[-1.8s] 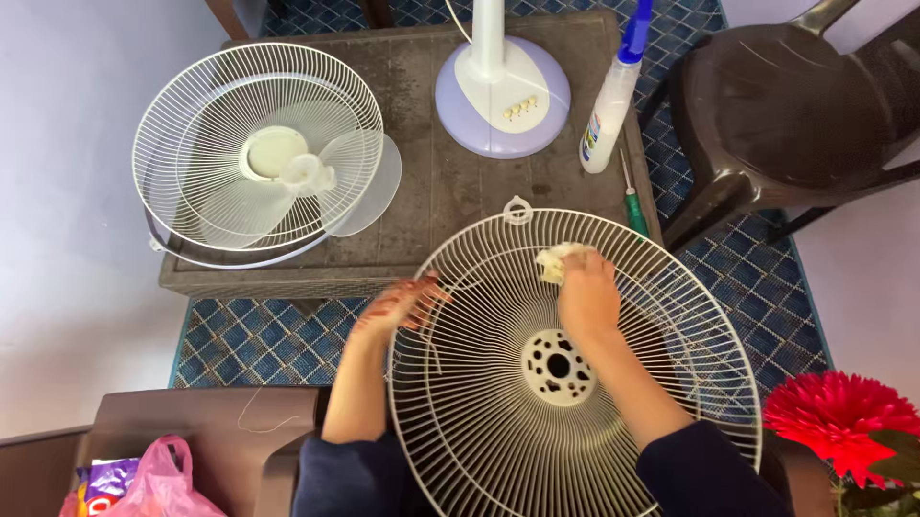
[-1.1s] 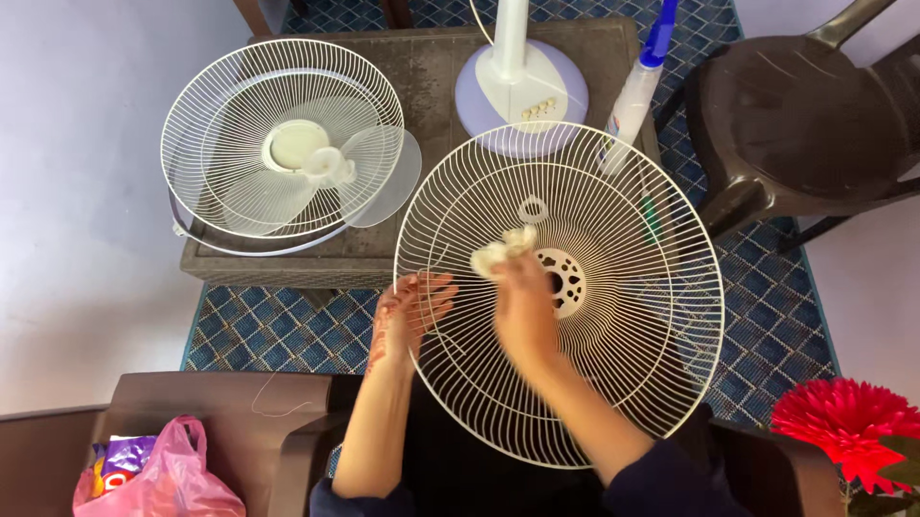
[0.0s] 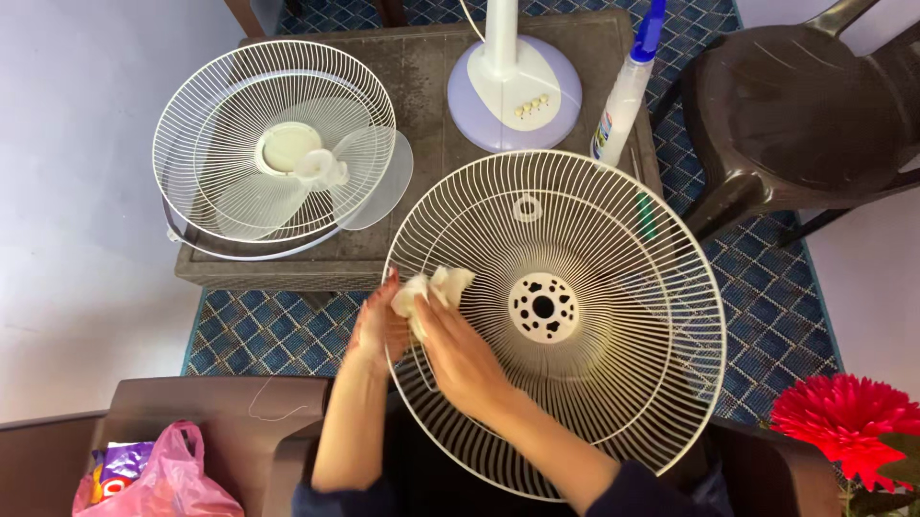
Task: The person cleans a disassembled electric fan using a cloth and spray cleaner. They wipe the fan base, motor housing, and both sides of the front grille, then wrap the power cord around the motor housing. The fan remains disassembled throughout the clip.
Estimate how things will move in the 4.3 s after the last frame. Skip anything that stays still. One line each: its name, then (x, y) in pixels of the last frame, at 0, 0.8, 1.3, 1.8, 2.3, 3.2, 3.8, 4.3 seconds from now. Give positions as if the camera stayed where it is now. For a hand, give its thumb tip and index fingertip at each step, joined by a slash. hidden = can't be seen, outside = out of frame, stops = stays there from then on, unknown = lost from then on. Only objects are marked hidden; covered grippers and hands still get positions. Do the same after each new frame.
white wire fan grille with perforated hub: (549, 314) (551, 275) (553, 282) (543, 282) (550, 281) (556, 298) (558, 280) (558, 278)
pale yellow cleaning cloth: (431, 293) (471, 277) (507, 262) (559, 267) (565, 258) (460, 379) (464, 267) (486, 286)
left hand: (392, 276)/(423, 281) (399, 286)/(421, 267) (399, 287)/(422, 272) (391, 289)/(418, 274) (406, 286)/(425, 272) (402, 265)/(445, 279) (416, 261)/(438, 255) (409, 262)/(435, 255)
right hand: (428, 341)/(416, 300) (480, 318)/(465, 279) (515, 294)/(499, 260) (547, 315)/(546, 280) (548, 287)/(545, 253) (451, 380)/(451, 358) (477, 300)/(480, 272) (503, 295)/(486, 289)

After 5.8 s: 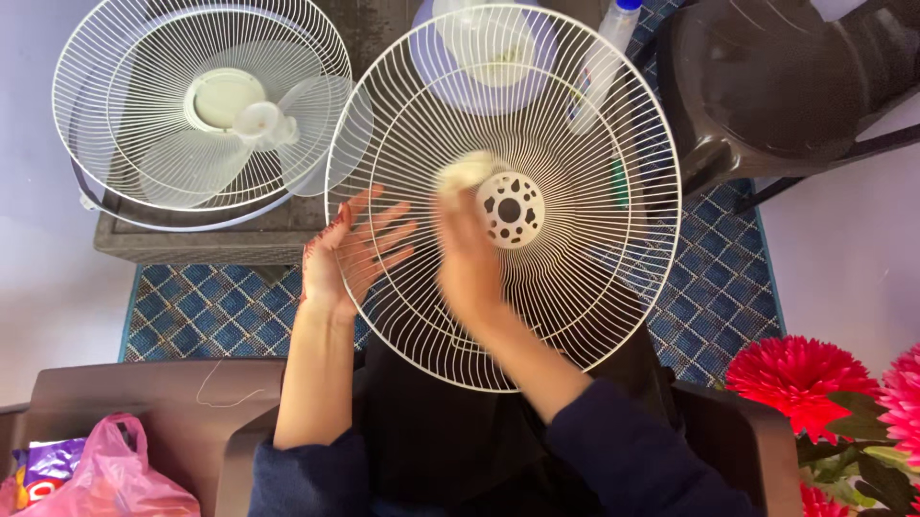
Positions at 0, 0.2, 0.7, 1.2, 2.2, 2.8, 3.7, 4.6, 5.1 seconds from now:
pale yellow cleaning cloth: (467, 178) (365, 203) (473, 183) (513, 185) (542, 177) (552, 194) (537, 230) (530, 227) (552, 256)
right hand: (456, 237)/(434, 188) (385, 253)/(354, 231) (451, 215)/(447, 188) (499, 190)/(499, 170) (539, 201)/(532, 183) (523, 234)/(542, 190) (480, 256)/(527, 213) (476, 249)/(516, 208) (497, 290)/(539, 240)

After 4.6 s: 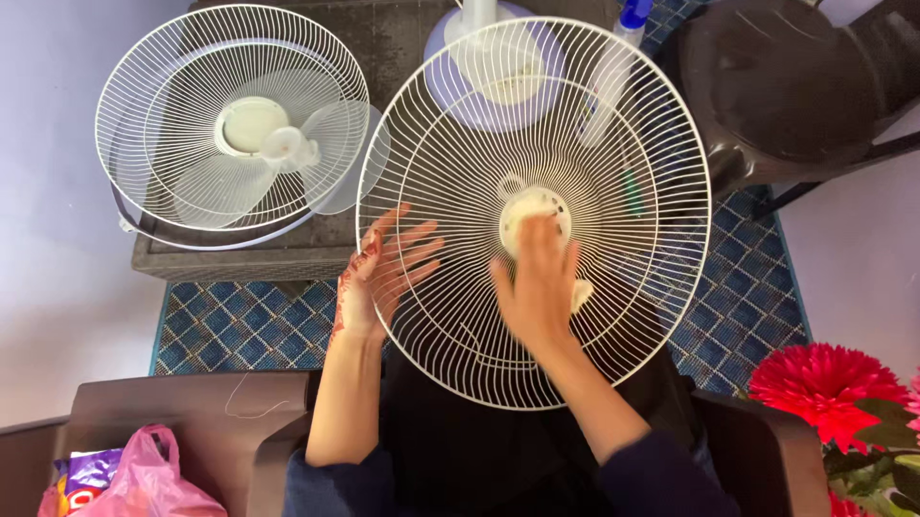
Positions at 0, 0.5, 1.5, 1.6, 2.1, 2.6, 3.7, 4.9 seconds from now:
pale yellow cleaning cloth: (546, 241) (570, 270) (585, 264) (573, 297) (581, 296) (633, 252) (632, 301) (434, 330)
right hand: (493, 264)/(532, 222) (514, 304)/(556, 254) (510, 271)/(564, 234) (489, 304)/(543, 256) (491, 297)/(550, 255) (574, 240)/(620, 219) (615, 345)/(620, 310) (417, 345)/(408, 324)

